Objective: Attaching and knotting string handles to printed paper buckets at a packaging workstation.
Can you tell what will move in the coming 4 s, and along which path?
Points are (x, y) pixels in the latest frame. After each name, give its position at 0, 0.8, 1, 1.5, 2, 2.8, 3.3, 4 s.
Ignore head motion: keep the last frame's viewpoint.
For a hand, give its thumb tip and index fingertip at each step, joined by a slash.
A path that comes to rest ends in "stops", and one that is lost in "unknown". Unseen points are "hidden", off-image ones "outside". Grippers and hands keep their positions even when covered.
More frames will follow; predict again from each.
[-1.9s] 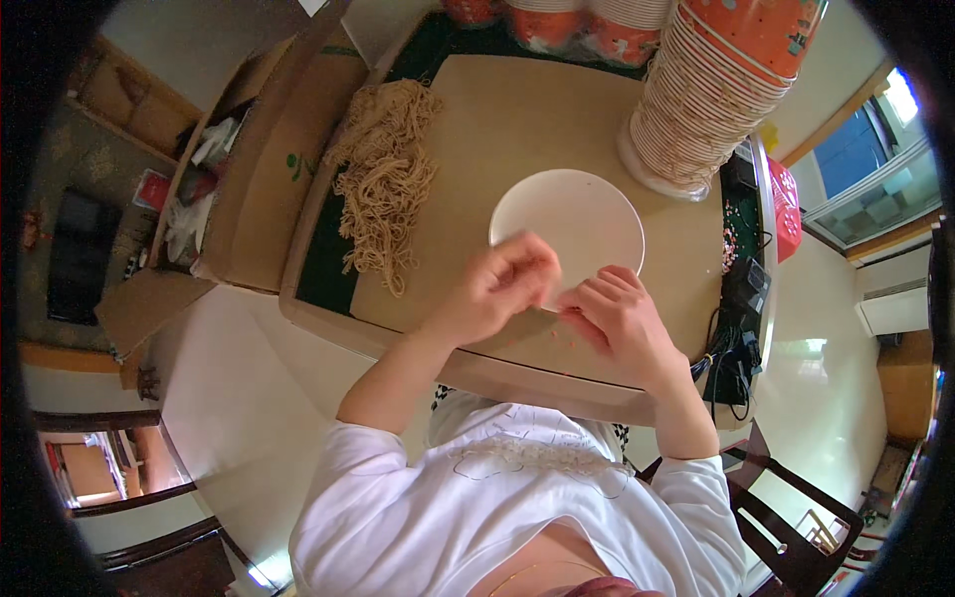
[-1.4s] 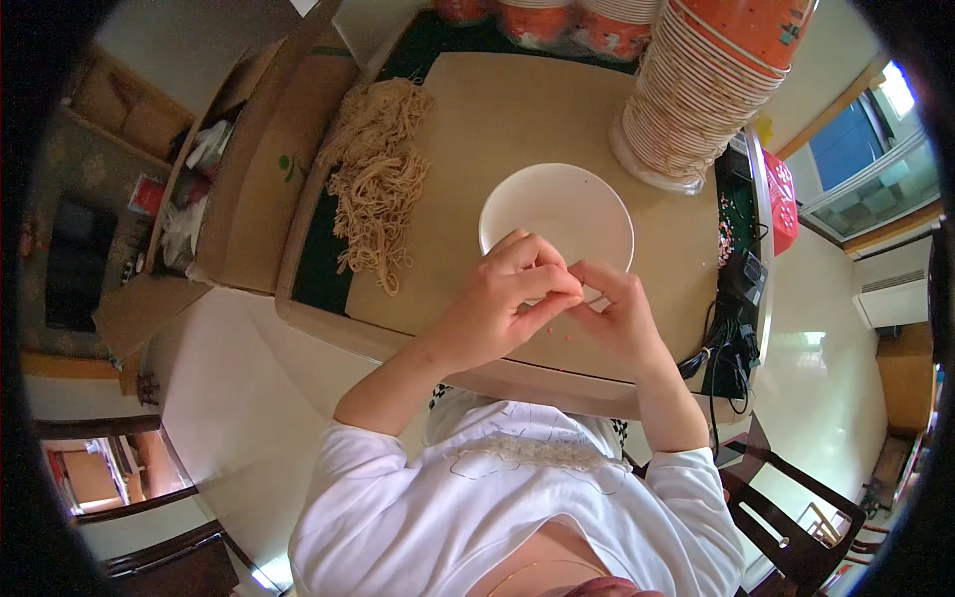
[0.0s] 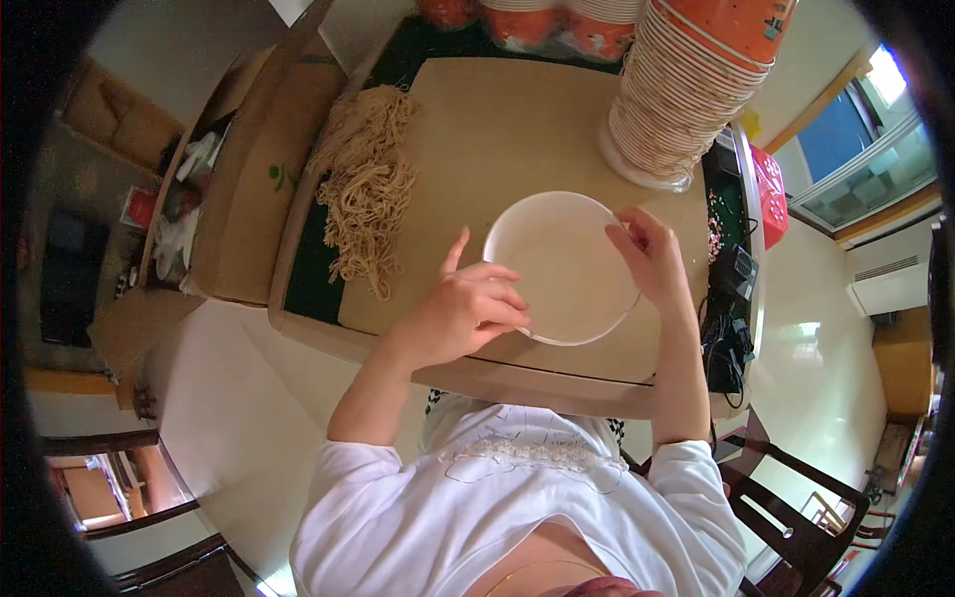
orange printed paper bucket with white interior: (563, 269) (556, 261) (564, 264) (529, 241) (510, 237) (511, 238) (509, 238) (497, 243)
beige string handle: (600, 331) (617, 296) (618, 283) (550, 274) (577, 291) (571, 273) (577, 275) (515, 290)
left hand: (516, 345)/(518, 326) (504, 318)/(502, 311) (507, 318)/(502, 312) (462, 269)/(466, 255) (571, 282)/(578, 237) (574, 252)/(558, 267) (576, 234)/(569, 249) (534, 304)/(552, 251)
right hand: (613, 231)/(616, 227) (669, 228)/(660, 217) (681, 213)/(673, 198) (613, 236)/(593, 213) (600, 257)/(584, 254) (581, 262)/(580, 255) (586, 248)/(585, 249) (563, 262)/(572, 257)

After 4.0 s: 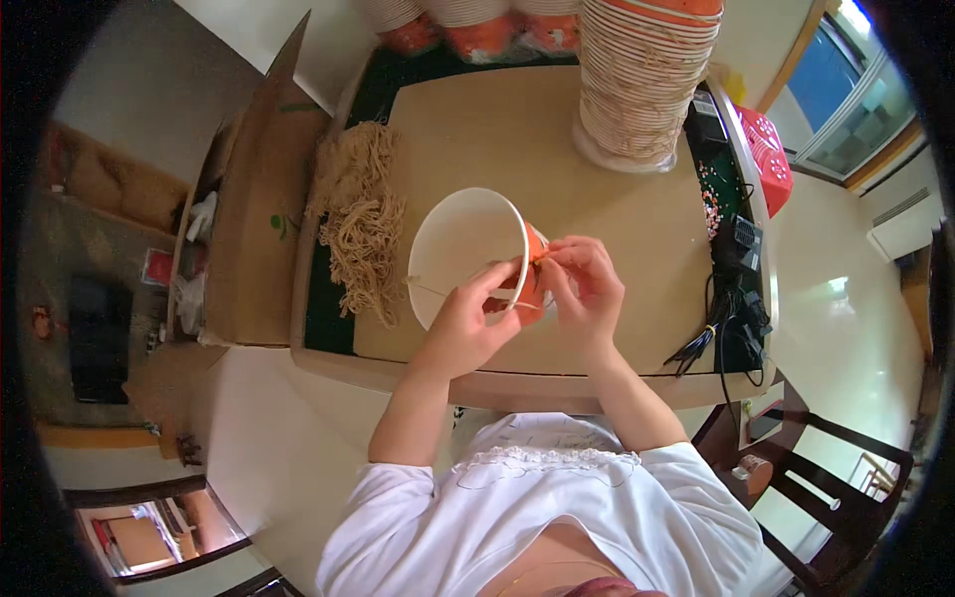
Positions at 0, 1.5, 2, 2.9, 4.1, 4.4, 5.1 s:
orange printed paper bucket with white interior: (475, 260) (476, 277) (515, 283) (523, 270) stops
beige string handle: (500, 301) (454, 309) (550, 291) (559, 278) (569, 278) (570, 284) (558, 284)
left hand: (519, 312)/(530, 258) (535, 286)/(540, 279) (541, 273)/(536, 278) (572, 280)/(574, 280) (561, 278)/(568, 277) (554, 279)/(556, 277) (546, 286)/(543, 282)
right hand: (543, 266)/(551, 260) (549, 290)/(556, 283) (567, 277)/(563, 262) (583, 275)/(581, 264) (577, 282)/(580, 276) (575, 287)/(579, 277) (570, 294)/(571, 285)

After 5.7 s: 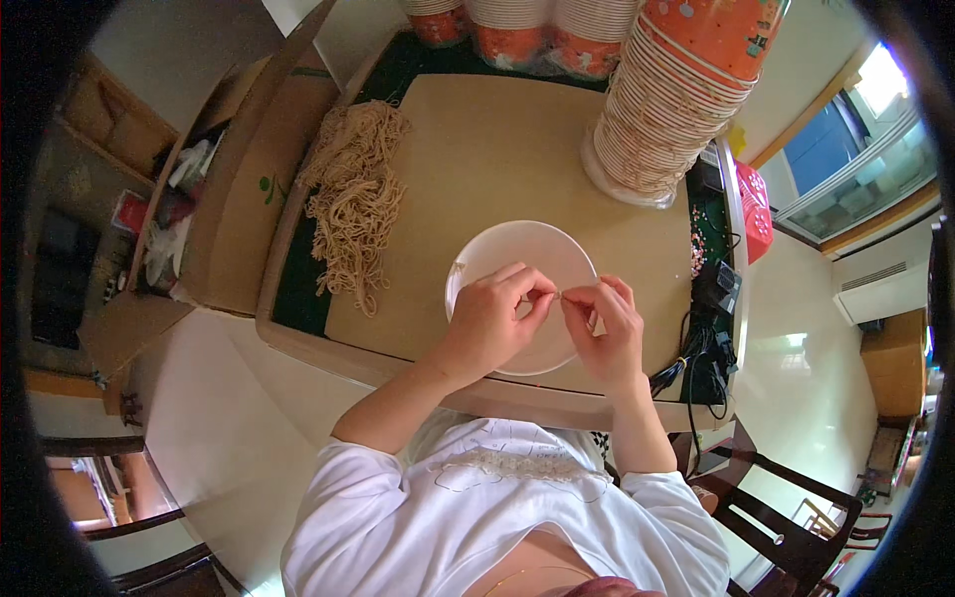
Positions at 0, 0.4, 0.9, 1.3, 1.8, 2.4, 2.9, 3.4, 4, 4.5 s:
orange printed paper bucket with white interior: (522, 294) (520, 300) (519, 299) (520, 299) (521, 295) (524, 299) (518, 304) (522, 311) (527, 338) (537, 326)
beige string handle: (558, 297) (556, 296) (550, 306) (558, 301) (555, 293) (550, 298) (523, 275) (544, 266) (539, 276) (561, 267)
left hand: (548, 299)/(546, 295) (546, 300)/(544, 294) (551, 308)/(556, 296) (545, 303)/(547, 297) (545, 289)/(540, 289) (538, 301)/(533, 299) (441, 265)/(447, 262) (456, 276)/(456, 260) (462, 298)/(480, 280) (481, 287)/(494, 291)
right hand: (565, 305)/(570, 300) (567, 303)/(571, 301) (574, 302)/(577, 303) (569, 306)/(572, 302) (565, 303)/(567, 302) (574, 300)/(577, 297) (600, 301)/(605, 295) (582, 290)/(591, 283) (585, 281)/(594, 298) (586, 289)/(573, 326)

